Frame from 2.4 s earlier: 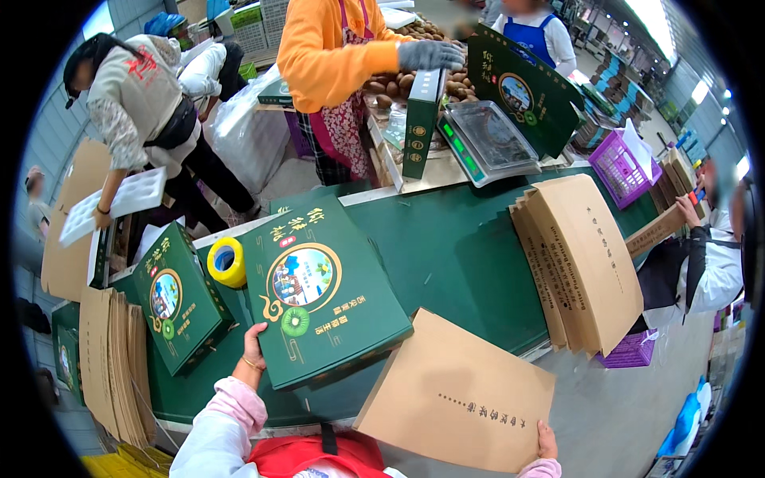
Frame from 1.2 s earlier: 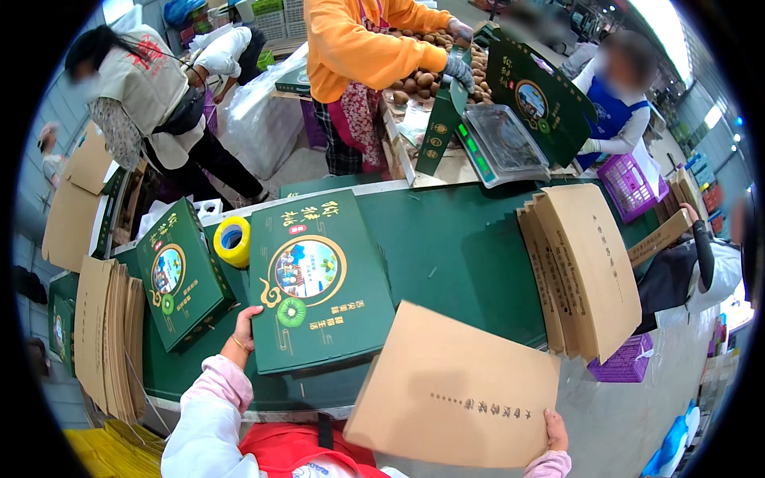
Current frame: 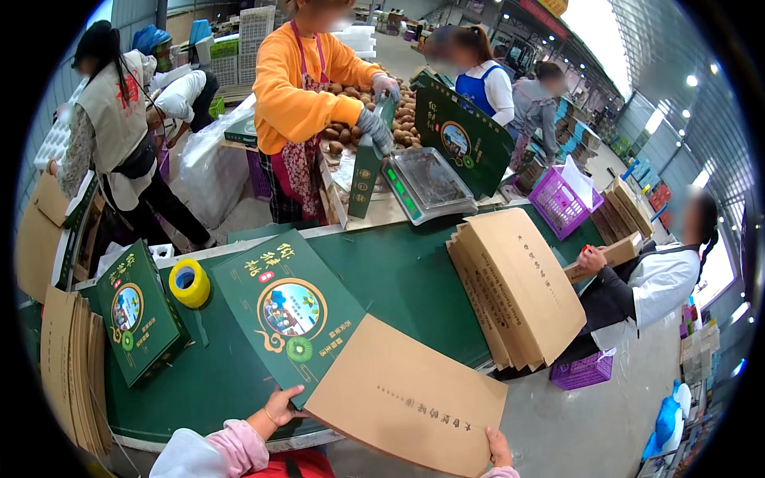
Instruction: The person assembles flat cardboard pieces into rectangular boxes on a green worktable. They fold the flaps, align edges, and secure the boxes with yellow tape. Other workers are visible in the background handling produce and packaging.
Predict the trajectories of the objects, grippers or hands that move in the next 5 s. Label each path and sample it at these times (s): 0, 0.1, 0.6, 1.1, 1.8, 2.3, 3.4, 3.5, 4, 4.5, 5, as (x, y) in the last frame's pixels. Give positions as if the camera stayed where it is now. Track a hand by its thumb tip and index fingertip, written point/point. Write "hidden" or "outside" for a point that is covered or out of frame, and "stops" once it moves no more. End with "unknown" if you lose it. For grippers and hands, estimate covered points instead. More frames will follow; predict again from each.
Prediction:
green printed kiwi gift box: (290, 314) (288, 312) (290, 313) (285, 307) (285, 309) (274, 301) (295, 269) (302, 270) (318, 258) (289, 252) (285, 260)
brown cardboard outer box: (409, 397) (406, 396) (408, 397) (408, 395) (398, 397) (389, 396) (381, 421) (405, 419) (414, 397) (402, 403) (395, 391)
left hand: (299, 390)/(297, 379) (300, 397)/(292, 381) (304, 405)/(290, 381) (309, 403)/(285, 379) (288, 383)/(297, 385) (269, 368)/(283, 378) (315, 341)/(295, 348) (345, 330)/(330, 334) (322, 259)/(305, 266) (282, 178)/(267, 184) (265, 190)/(249, 204)
right hand: (487, 427)/(480, 430) (486, 425)/(478, 429) (495, 424)/(482, 427) (488, 425)/(477, 428) (468, 437)/(459, 436) (452, 438)/(447, 436) (462, 473)/(449, 472) (465, 466)/(452, 466) (470, 454)/(456, 454) (464, 452)/(450, 453) (493, 438)/(476, 438)

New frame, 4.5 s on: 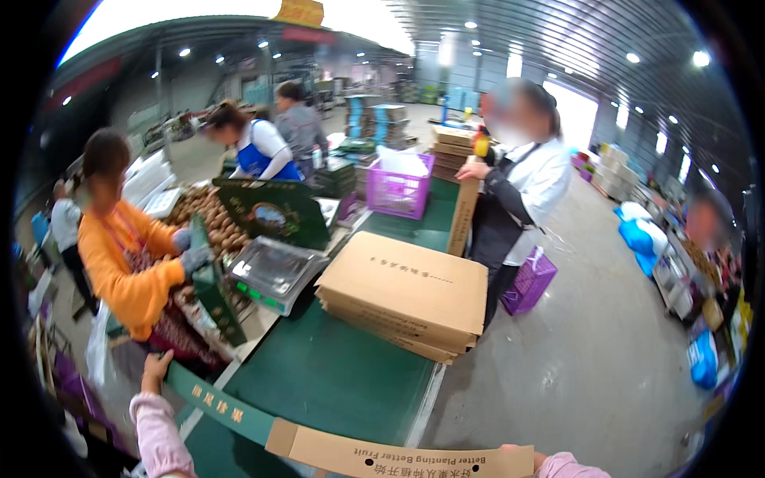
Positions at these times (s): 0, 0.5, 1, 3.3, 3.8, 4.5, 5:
green printed kiwi gift box: (221, 406) (220, 417) outside outside outside outside outside
brown cardboard outer box: (400, 456) (385, 453) (430, 455) hidden outside outside outside
left hand: (171, 352)/(165, 362) (163, 373)/(163, 390) (225, 473)/outside outside/(93, 448) unknown
right hand: (486, 449)/(478, 457) (495, 426)/(483, 435) (504, 400)/(492, 409) outside outside/(146, 449) outside/(246, 458) outside/(340, 437)

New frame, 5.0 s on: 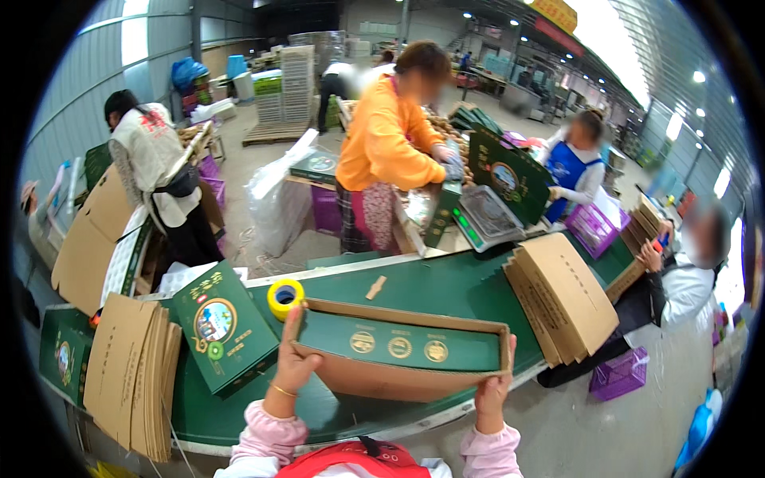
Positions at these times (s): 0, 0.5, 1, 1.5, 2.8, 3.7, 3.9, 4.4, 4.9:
green printed kiwi gift box: (400, 347) (409, 335) (408, 363) (414, 351) hidden hidden hidden hidden hidden
brown cardboard outer box: (400, 364) (405, 353) (398, 353) (414, 337) (479, 339) (563, 284) (564, 283) (570, 278) (559, 266)
left hand: (326, 366)/(298, 307) (329, 342)/(322, 302) (327, 366)/(305, 345) (318, 351)/(308, 344) (312, 340)/(302, 321) (556, 273)/(544, 250) (572, 296)/(562, 272) (571, 324)/(569, 290) (547, 309)/(553, 277)
right hand: (490, 378)/(507, 337) (503, 363)/(494, 329) (493, 365)/(501, 354) (522, 359)/(514, 353) (493, 368)/(514, 314) (576, 326)/(577, 341) (577, 322)/(578, 337) (663, 426)/(683, 414) unknown

